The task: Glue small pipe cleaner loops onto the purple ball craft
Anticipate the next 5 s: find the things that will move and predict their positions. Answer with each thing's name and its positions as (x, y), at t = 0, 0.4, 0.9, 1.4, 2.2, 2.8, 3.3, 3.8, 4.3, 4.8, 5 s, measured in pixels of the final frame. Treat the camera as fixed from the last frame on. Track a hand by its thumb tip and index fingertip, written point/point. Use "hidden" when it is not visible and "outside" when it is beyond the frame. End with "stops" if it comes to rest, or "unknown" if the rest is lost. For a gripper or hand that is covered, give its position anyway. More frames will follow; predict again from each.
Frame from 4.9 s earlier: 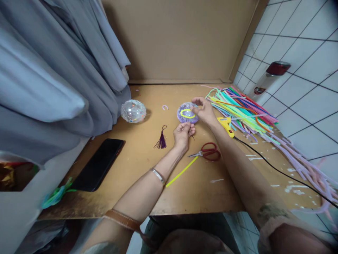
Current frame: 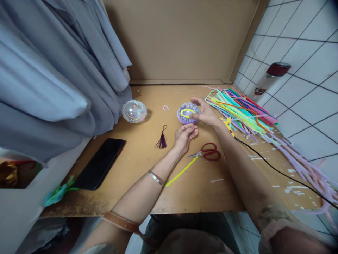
small pink pipe cleaner loop: hidden hidden hidden hidden hidden hidden (197, 130) (195, 130) (197, 127) (191, 131) (190, 130)
left hand: (194, 126)/(193, 126) (176, 118)/(193, 125) (163, 119)/(172, 121) (176, 116)/(192, 122) (184, 122)/(197, 125) (181, 120)/(195, 125) (192, 126)/(197, 130) (195, 129)/(195, 136) (191, 131)/(192, 135) (190, 132)/(189, 131) (189, 129)/(186, 134)
right hand: (189, 117)/(189, 101) (193, 101)/(195, 100) (203, 109)/(202, 116) (191, 136)/(187, 137) (194, 132)/(192, 134) (188, 140)/(185, 142) (197, 128)/(197, 131) (196, 128)/(195, 133) (198, 128)/(197, 128) (196, 142)/(194, 145) (197, 144)/(194, 146)

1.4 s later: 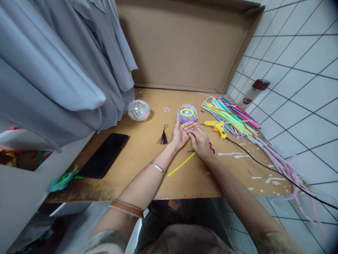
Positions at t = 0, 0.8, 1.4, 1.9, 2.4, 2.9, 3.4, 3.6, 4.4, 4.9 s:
left hand: (177, 116)/(191, 122) (184, 122)/(195, 125) (181, 120)/(193, 125) (191, 125)/(195, 129) (194, 128)/(193, 134) (190, 130)/(191, 133) (189, 131)/(189, 130) (189, 127)/(186, 132) (192, 128)/(189, 128) (194, 136)/(192, 138)
right hand: (190, 134)/(186, 135) (192, 131)/(191, 133) (187, 138)/(184, 140) (196, 127)/(195, 130) (195, 127)/(194, 132) (197, 126)/(195, 127) (194, 141)/(192, 143) (194, 142)/(191, 144) (197, 133)/(194, 136) (197, 134)/(194, 137)

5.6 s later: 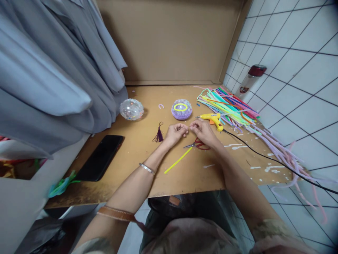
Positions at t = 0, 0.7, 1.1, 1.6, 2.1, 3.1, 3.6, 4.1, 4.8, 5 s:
yellow hot glue gun: (214, 119) (214, 119) (214, 119) (214, 118) (214, 118) (205, 111) stops
small pink pipe cleaner loop: (189, 128) (190, 127) (190, 127) (189, 129) (189, 130) (182, 121) stops
left hand: (189, 128)/(187, 130) (191, 130)/(189, 131) (189, 131)/(188, 131) (190, 128)/(188, 130) (190, 128)/(188, 130) (184, 120)/(181, 123) stops
right hand: (191, 127)/(190, 129) (193, 128)/(192, 130) (193, 127)/(192, 129) (211, 120)/(217, 118) (210, 123)/(218, 121) (203, 119)/(207, 115) stops

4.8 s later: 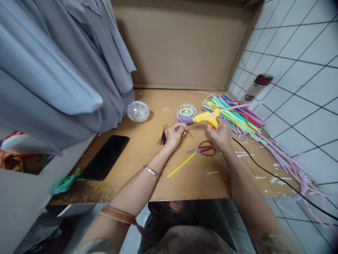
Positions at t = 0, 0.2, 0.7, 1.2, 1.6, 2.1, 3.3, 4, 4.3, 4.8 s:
yellow hot glue gun: (209, 117) (210, 117) (210, 117) (213, 121) (215, 126) (208, 126) stops
small pink pipe cleaner loop: (187, 125) (187, 125) (187, 125) (185, 125) (184, 124) (180, 118) (182, 120) stops
left hand: (188, 125)/(186, 128) (188, 124)/(186, 128) (188, 124)/(186, 127) (187, 123)/(184, 128) (185, 123)/(183, 127) (180, 120)/(180, 122) (183, 120)/(184, 123) stops
right hand: (208, 125)/(211, 123) (208, 125)/(211, 122) (207, 125)/(211, 123) (210, 127)/(214, 127) (212, 131)/(219, 128) (203, 113)/(203, 107) (186, 106)/(188, 104) stops

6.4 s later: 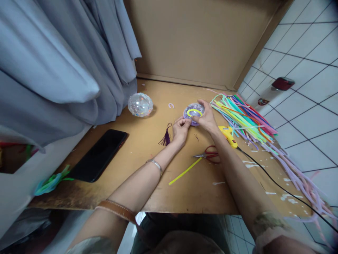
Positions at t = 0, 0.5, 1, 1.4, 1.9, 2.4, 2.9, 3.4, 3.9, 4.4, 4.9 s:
right hand: (190, 116)/(196, 102) (189, 116)/(196, 102) (190, 116)/(196, 101) (191, 117)/(196, 102) (191, 117)/(196, 102) (191, 116)/(196, 102) (191, 116)/(196, 102) (191, 113)/(196, 102) (192, 113)/(197, 102) (196, 107)/(200, 102) (203, 108)/(204, 105)

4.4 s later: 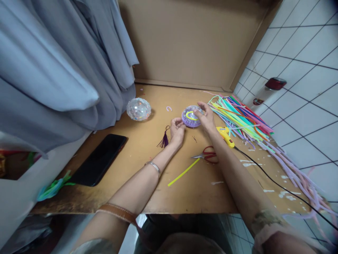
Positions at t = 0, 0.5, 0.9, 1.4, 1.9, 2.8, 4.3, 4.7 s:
right hand: (192, 109)/(196, 104) (199, 110)/(200, 107) (195, 122)/(200, 105) (195, 124)/(199, 105) (194, 124)/(198, 105) (197, 123)/(199, 105) (197, 120)/(200, 106) (198, 119)/(201, 108)

